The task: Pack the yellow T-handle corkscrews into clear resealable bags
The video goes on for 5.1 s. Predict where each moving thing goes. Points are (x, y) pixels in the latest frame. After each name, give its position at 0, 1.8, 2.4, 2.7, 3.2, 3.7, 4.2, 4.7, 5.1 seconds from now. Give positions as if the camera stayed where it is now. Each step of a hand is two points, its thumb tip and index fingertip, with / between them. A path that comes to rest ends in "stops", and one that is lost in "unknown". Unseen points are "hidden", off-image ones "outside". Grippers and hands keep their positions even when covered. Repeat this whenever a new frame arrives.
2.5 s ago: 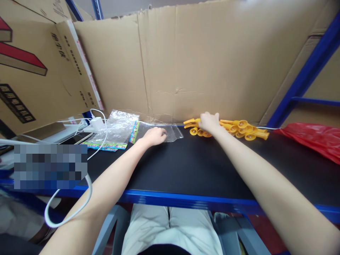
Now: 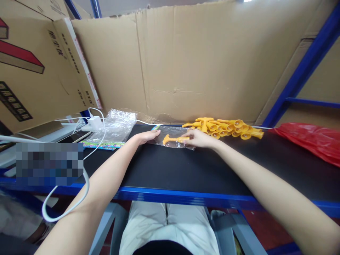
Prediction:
yellow T-handle corkscrew: (176, 140) (159, 141) (161, 142) (159, 141) (158, 141) (162, 142) (156, 141) stops
left hand: (161, 131)/(162, 132) (161, 124)/(164, 127) (164, 126)/(168, 129) (156, 120)/(162, 126) (152, 123)/(155, 129) (164, 135)/(164, 133) (158, 134)/(158, 132) stops
right hand: (183, 142)/(180, 141) (174, 145)/(173, 143) (173, 146)/(171, 141) (173, 145)/(175, 143) (172, 145)/(174, 143) (177, 141)/(175, 141) (199, 130)/(201, 127) (197, 131)/(202, 126) (210, 116)/(209, 116)

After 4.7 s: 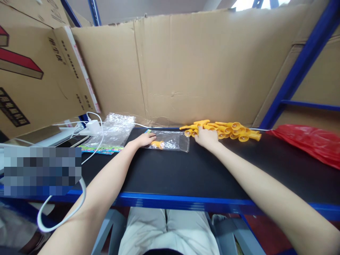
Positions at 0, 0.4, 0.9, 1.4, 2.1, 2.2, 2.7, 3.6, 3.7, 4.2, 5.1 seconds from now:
yellow T-handle corkscrew: (155, 144) (155, 144) (155, 144) (155, 144) (160, 147) (161, 148) (163, 148) (162, 146) (162, 145) (165, 146) (156, 143)
yellow T-handle corkscrew: (202, 123) (201, 121) (187, 136) (178, 145) (174, 143) (175, 142) (173, 140) (167, 138) (167, 137) (170, 136) (163, 135)
left hand: (156, 137)/(157, 135) (155, 137)/(155, 135) (153, 137)/(153, 135) (158, 140)/(157, 136) (164, 134)/(166, 134) (163, 132)/(167, 134) (163, 131)/(167, 133) (160, 128)/(166, 130) (161, 128)/(166, 130) (167, 139)/(168, 135) (156, 138)/(159, 136)
right hand: (196, 134)/(200, 129) (207, 118)/(207, 119) (192, 130)/(194, 132) (184, 150)/(183, 149) (177, 150)/(173, 141) (178, 148)/(174, 138) (180, 145)/(175, 138) (176, 143)/(175, 139) (176, 142)/(175, 136) (180, 133)/(176, 134) (187, 138)/(183, 134)

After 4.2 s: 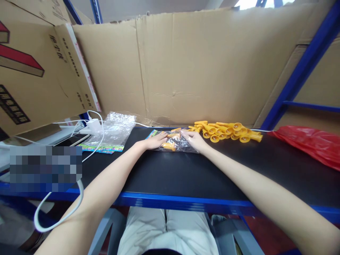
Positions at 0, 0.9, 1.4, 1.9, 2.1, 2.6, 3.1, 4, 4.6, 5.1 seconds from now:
clear resealable bag with colorful header: (170, 141) (164, 140) (165, 140) (163, 140) (162, 140) (160, 140) (161, 140) (169, 143) stops
yellow T-handle corkscrew: (166, 146) (156, 143) (154, 144) (154, 144) (154, 144) (154, 144) (154, 144) (158, 145) (159, 147) (160, 148)
yellow T-handle corkscrew: (171, 135) (163, 134) (162, 135) (162, 135) (162, 135) (162, 135) (162, 135) (165, 136) (166, 138) (166, 139)
yellow T-handle corkscrew: (184, 133) (185, 134) (190, 137) (192, 144) (193, 146) (188, 143) (184, 145) (182, 142) stops
left hand: (168, 138)/(169, 134) (156, 137)/(160, 135) (156, 139)/(160, 137) (157, 137)/(160, 133) (156, 137)/(159, 132) (156, 137)/(158, 133) (155, 135)/(156, 130) (160, 129)/(164, 131) (164, 134)/(167, 138) (163, 132)/(164, 134)
right hand: (181, 133)/(176, 134) (188, 138)/(184, 134) (194, 143)/(195, 137) (192, 147)/(186, 141) (190, 147)/(186, 148) (193, 145)/(189, 146) (190, 148)/(193, 148) (189, 145)/(192, 147) stops

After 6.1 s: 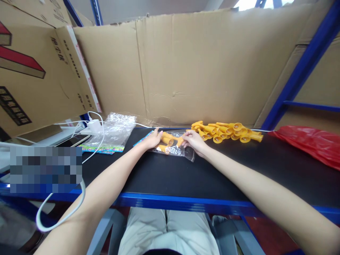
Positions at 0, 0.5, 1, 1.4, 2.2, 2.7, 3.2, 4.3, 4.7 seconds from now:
clear resealable bag with colorful header: (168, 143) (169, 145) (166, 143) (167, 144) (167, 144) (167, 144) (166, 143) (161, 138) (160, 138)
yellow T-handle corkscrew: (161, 148) (164, 149) (160, 147) (161, 149) (161, 149) (162, 149) (160, 148) (155, 144) (155, 144)
yellow T-handle corkscrew: (166, 140) (169, 140) (165, 139) (167, 140) (167, 139) (167, 139) (167, 138) (159, 136) (159, 136)
yellow T-handle corkscrew: (173, 139) (174, 140) (172, 139) (174, 138) (173, 138) (173, 137) (173, 136) (166, 135) (166, 135)
yellow T-handle corkscrew: hidden hidden (194, 135) (194, 135) (194, 135) (194, 135) (194, 135) (188, 140) (188, 138)
left hand: (163, 131)/(159, 127) (165, 134)/(164, 130) (162, 136)/(161, 130) (164, 138)/(165, 131) (164, 139)/(164, 131) (164, 139)/(164, 130) (163, 137)/(164, 131) (156, 135)/(155, 129) (156, 135)/(155, 129)
right hand: (182, 137)/(186, 135) (182, 139)/(184, 136) (176, 148)/(181, 149) (177, 145)/(181, 148) (177, 145)/(174, 145) (178, 144)/(173, 138) (178, 145)/(174, 138) (192, 138)/(183, 137) (193, 141)/(184, 137)

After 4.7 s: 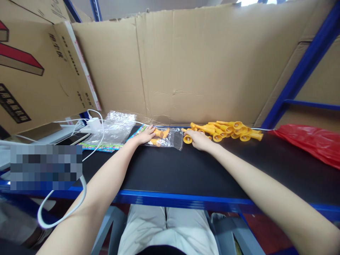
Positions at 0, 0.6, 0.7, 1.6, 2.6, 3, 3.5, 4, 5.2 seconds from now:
clear resealable bag with colorful header: (160, 137) (161, 138) (161, 138) (168, 141) (169, 139) (169, 139) (169, 139) (168, 139) (163, 136)
yellow T-handle corkscrew: (154, 142) (154, 142) (154, 142) (163, 146) (161, 144) (161, 144) hidden hidden hidden
yellow T-handle corkscrew: (158, 134) (158, 134) (158, 134) (168, 141) hidden hidden hidden hidden hidden
yellow T-handle corkscrew: (188, 137) (182, 134) (182, 134) hidden (171, 140) (172, 140) (169, 140) (167, 140) (164, 137)
left hand: (156, 133)/(155, 128) (158, 134)/(158, 129) (158, 134)/(158, 129) (168, 132)/(165, 126) (161, 128)/(163, 126) (167, 135)/(168, 135) (167, 135)/(170, 134) (169, 135)/(171, 134) (163, 133)/(165, 133)
right hand: (193, 139)/(184, 136) (188, 136)/(177, 135) (189, 135)/(178, 135) unknown

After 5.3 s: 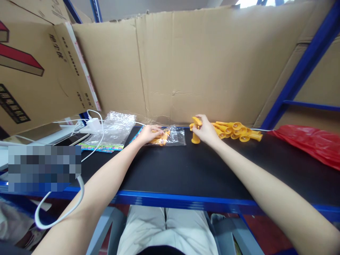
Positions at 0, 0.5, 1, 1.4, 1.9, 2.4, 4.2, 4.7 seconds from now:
clear resealable bag with colorful header: (162, 137) (166, 138) (168, 139) (169, 141) (169, 141) (167, 142) (171, 139) (171, 139)
yellow T-handle corkscrew: (196, 130) (183, 131) (177, 137) (173, 141) stops
left hand: (163, 133)/(164, 133) (166, 132)/(167, 131) (168, 131)/(170, 130) (170, 135)/(172, 134) (170, 132)/(172, 132) (164, 123)/(168, 126) unknown
right hand: (194, 128)/(195, 118) (191, 126)/(191, 125) (183, 135)/(181, 130) (180, 139)/(179, 140) (180, 139)/(185, 141) (179, 142)/(182, 143) (184, 142)/(185, 143) (185, 141)/(186, 143)

